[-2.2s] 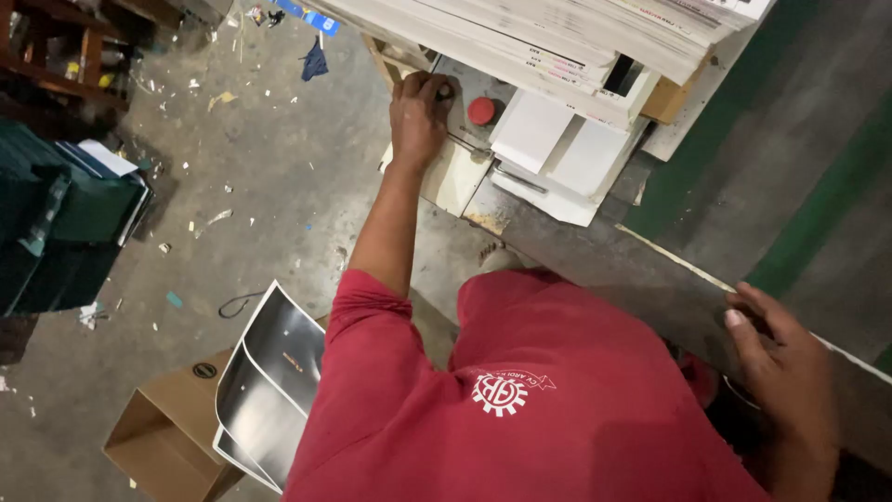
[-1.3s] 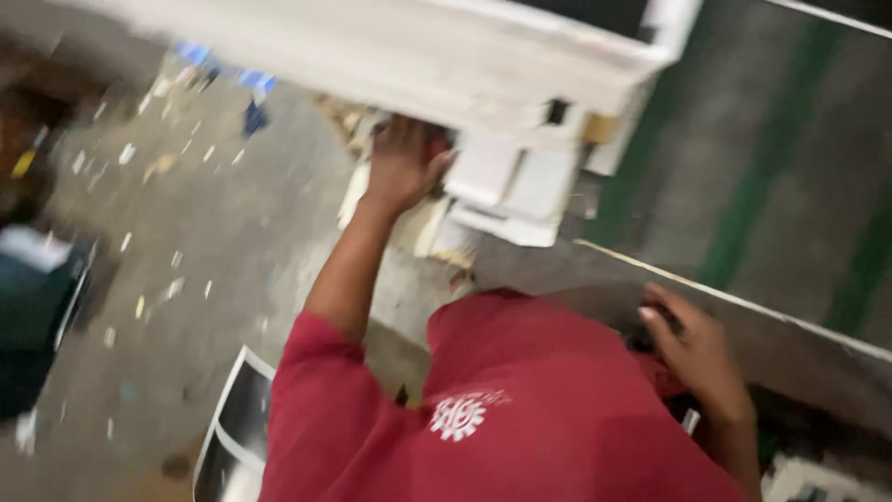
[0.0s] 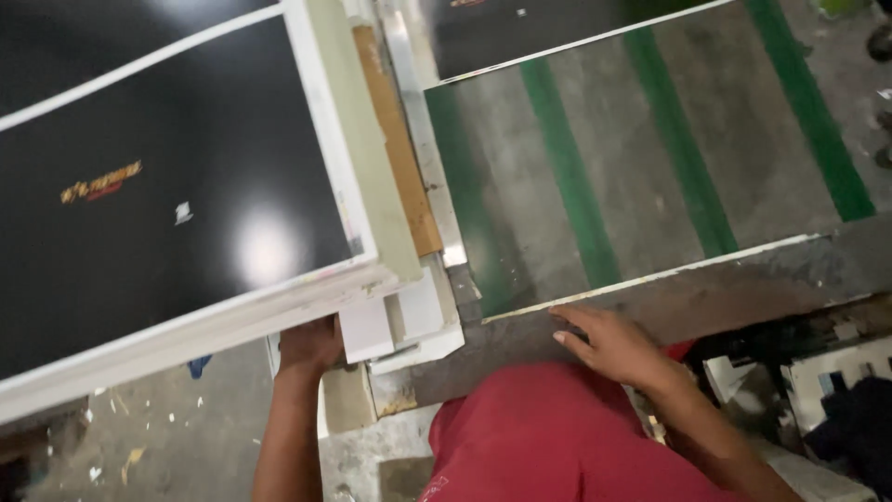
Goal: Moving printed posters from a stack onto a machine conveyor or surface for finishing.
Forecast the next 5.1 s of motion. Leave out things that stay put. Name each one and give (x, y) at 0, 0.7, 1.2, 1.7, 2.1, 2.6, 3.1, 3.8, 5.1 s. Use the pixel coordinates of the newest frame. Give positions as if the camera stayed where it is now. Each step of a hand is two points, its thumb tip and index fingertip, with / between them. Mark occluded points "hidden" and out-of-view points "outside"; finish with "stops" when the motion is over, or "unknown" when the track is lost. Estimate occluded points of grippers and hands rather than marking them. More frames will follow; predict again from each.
black printed poster sheet: (132, 119) (132, 119) (132, 119) (164, 124) (158, 232) (452, 134) (645, 132) (628, 136) (635, 145)
black speed control knob: hidden (318, 333) (318, 333) (318, 333) (318, 333) (318, 333) (318, 333) (239, 288) (233, 285)
left hand: (346, 310)/(340, 282) (325, 363)/(316, 349) (287, 261)/(210, 219) (197, 301)/(190, 279) (279, 289)/(277, 308) (635, 283)/(620, 239) (225, 386)/(212, 383) (248, 287)/(227, 290) (238, 286)/(224, 285)
right hand: (559, 336)/(554, 308) (564, 332)/(555, 306) (572, 340)/(559, 315) (585, 339)/(571, 315) (551, 339)/(529, 308) (557, 288)/(560, 276) (723, 260)/(721, 251) (744, 262)/(743, 258) (736, 276)/(740, 270)

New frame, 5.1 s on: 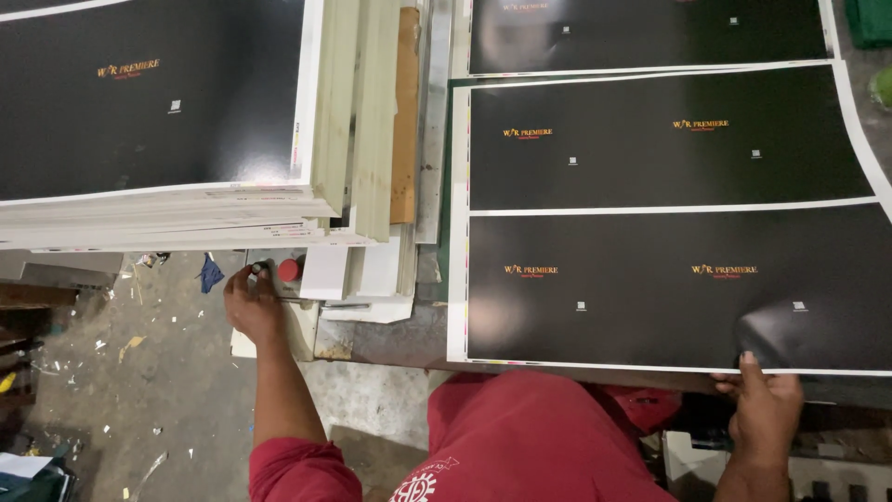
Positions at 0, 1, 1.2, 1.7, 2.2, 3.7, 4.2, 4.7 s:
black printed poster sheet: (662, 208) (654, 196) (668, 189) (690, 168) (720, 165) (843, 72) stops
black speed control knob: (258, 271) (258, 271) (270, 278) (297, 313) (317, 324) stops
left hand: (262, 272)/(250, 269) (257, 275)/(245, 270) (258, 280)/(246, 278) (242, 321)/(231, 322) (240, 337)/(227, 338) (244, 334)/(232, 333) stops
right hand: (746, 355)/(752, 350) (732, 342)/(739, 336) (726, 335)/(729, 331) (706, 301)/(707, 295) (702, 295)/(699, 295) (713, 305)/(705, 310) stops

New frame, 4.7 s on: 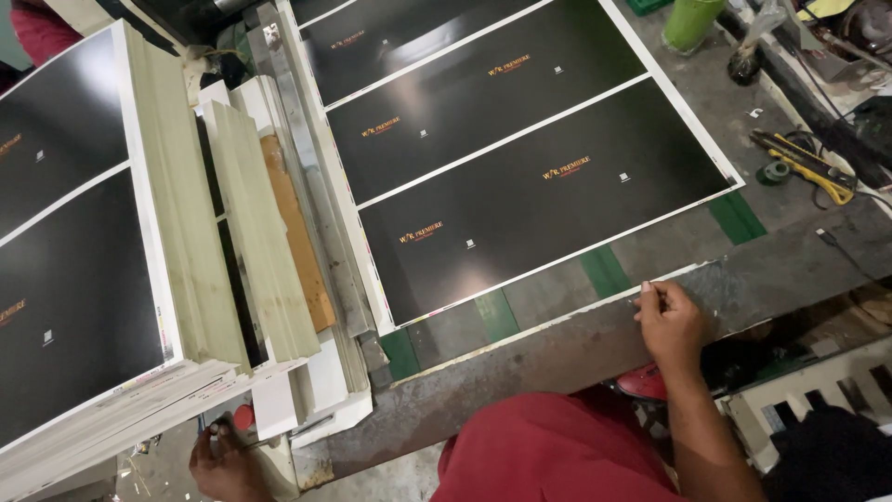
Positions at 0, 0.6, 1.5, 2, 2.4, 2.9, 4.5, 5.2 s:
black speed control knob: (216, 430) (217, 428) (212, 432) (214, 431) (215, 430) (225, 403) (180, 365) (180, 365)
left hand: (220, 428)/(213, 432) (222, 425)/(210, 431) (213, 427)/(209, 432) (217, 429)/(218, 430) (227, 426)/(214, 441) (235, 398)/(214, 408) (119, 364)/(86, 364) (135, 330)/(49, 278)

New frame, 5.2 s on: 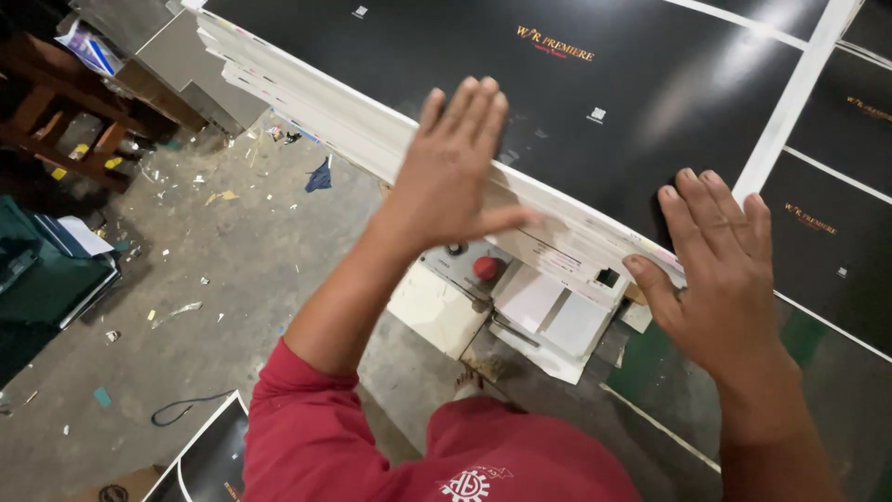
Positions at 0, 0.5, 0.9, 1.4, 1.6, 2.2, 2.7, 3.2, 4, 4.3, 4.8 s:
black printed poster sheet: (544, 70) (544, 70) (544, 70) (544, 70) (544, 70) (544, 70) (544, 70) (544, 70) (508, 3) outside (608, 79)
black speed control knob: (454, 248) (454, 248) (447, 242) (439, 236) (438, 239) (447, 235) (456, 240) (599, 268) stops
left hand: (546, 224)/(501, 99) (541, 214)/(511, 97) (487, 258)/(487, 256) (449, 237)/(430, 219) (450, 244)/(436, 234) (447, 240)/(438, 227) (442, 242)/(430, 231) (440, 213)/(406, 174) (440, 183)/(449, 150) (365, 123)/(362, 121) (641, 340)/(667, 310)
right hand: (628, 259)/(666, 197) (624, 262)/(664, 199) (639, 273)/(677, 209) (704, 381)/(740, 352) (706, 407)/(748, 384) (700, 410)/(738, 382) (678, 398)/(712, 369) (668, 394)/(697, 362) (658, 398)/(669, 370) (645, 392)/(651, 367) (654, 362)/(650, 324)

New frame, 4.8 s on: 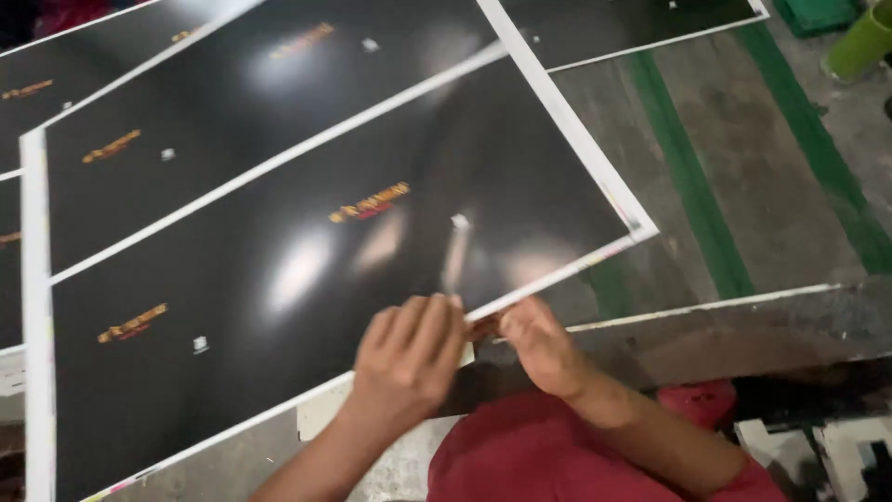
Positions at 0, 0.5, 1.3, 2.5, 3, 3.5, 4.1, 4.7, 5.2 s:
black printed poster sheet: (286, 160) (422, 168) (636, 232) (664, 221) (645, 192) (636, 120) (604, 58) (591, 43) (591, 43)
black printed poster sheet: (70, 63) (70, 63) (70, 63) (70, 63) (70, 63) (70, 63) (70, 63) (209, 93) (201, 115)
left hand: (452, 336)/(450, 301) (312, 462)/(307, 430) (265, 301)/(204, 269) (257, 297)/(221, 278) (257, 291)/(223, 271) (257, 302)/(226, 284) (224, 331)/(197, 310) (234, 323)/(202, 300) (186, 302)/(180, 301)
right hand: (499, 336)/(480, 306) (632, 288)/(629, 292) (783, 360)/(791, 344) (817, 369)/(827, 353) (742, 321)/(737, 319) (711, 230)/(702, 235) (666, 160)/(659, 167) (652, 173)/(643, 180) (641, 233)/(632, 234)

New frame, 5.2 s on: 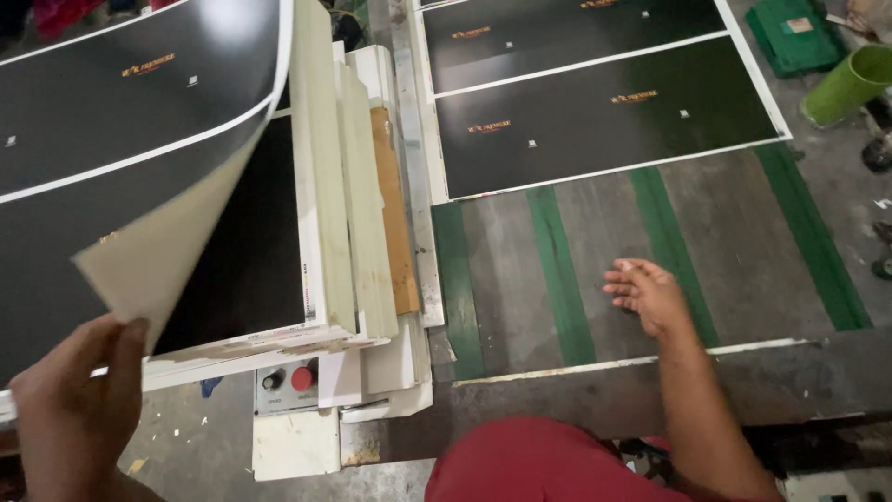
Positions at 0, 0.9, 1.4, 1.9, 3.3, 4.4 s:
black printed poster sheet: (132, 167) (240, 142) (334, 140) (583, 189) (593, 185) (554, 139)
left hand: (135, 337)/(131, 334) (487, 327)/(477, 292) (345, 446)/(317, 392) (154, 347)/(135, 331) (307, 358)/(302, 350) (412, 308)/(381, 272)
right hand: (626, 265)/(617, 264) (493, 290)/(475, 293) (575, 254)/(572, 253) (754, 319)/(760, 307) (790, 324)/(773, 328) (758, 375)/(757, 376)

